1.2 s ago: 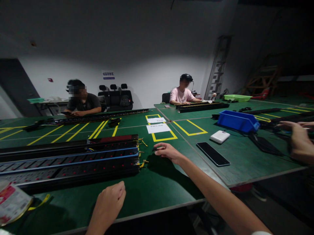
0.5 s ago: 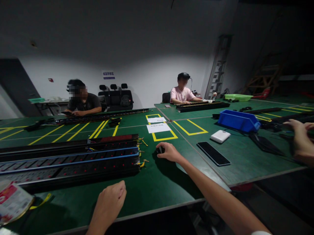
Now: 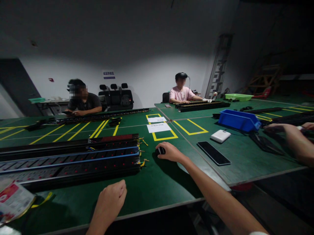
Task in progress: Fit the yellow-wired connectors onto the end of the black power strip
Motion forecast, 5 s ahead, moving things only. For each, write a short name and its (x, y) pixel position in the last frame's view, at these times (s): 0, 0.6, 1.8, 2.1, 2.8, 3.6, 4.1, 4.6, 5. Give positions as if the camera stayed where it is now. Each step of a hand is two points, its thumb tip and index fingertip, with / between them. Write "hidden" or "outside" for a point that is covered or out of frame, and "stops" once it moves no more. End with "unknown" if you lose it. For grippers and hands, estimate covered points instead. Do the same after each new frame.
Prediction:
small black plastic end cap: (161, 151) (156, 156) (162, 152) stops
short yellow-green connector wire: (146, 159) (146, 159) (143, 159) (141, 159) (155, 154) stops
short yellow-green connector wire: (145, 141) (145, 141) (145, 141) (145, 141) (145, 141) (142, 142) (149, 152) stops
right hand: (159, 157)/(156, 149) (153, 159)/(153, 160) (145, 157)/(142, 158) (145, 160)/(140, 161) (154, 153)/(152, 154) (142, 144)/(144, 147) (138, 143)/(138, 143) (134, 143)/(133, 144) (145, 140)/(147, 139)

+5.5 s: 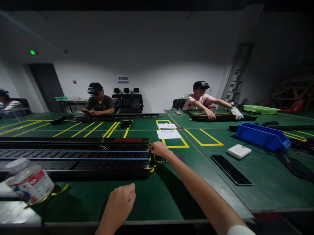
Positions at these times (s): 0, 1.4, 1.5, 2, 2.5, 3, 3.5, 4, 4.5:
short yellow-green connector wire: (151, 148) (158, 150) stops
right hand: (154, 150)/(153, 151) (173, 155)/(172, 144) (172, 152)/(172, 142) (172, 153)/(173, 142) (172, 153)/(173, 142) (172, 153)/(172, 143) (172, 153)/(172, 143) (171, 153)/(171, 147) (173, 153)/(172, 148)

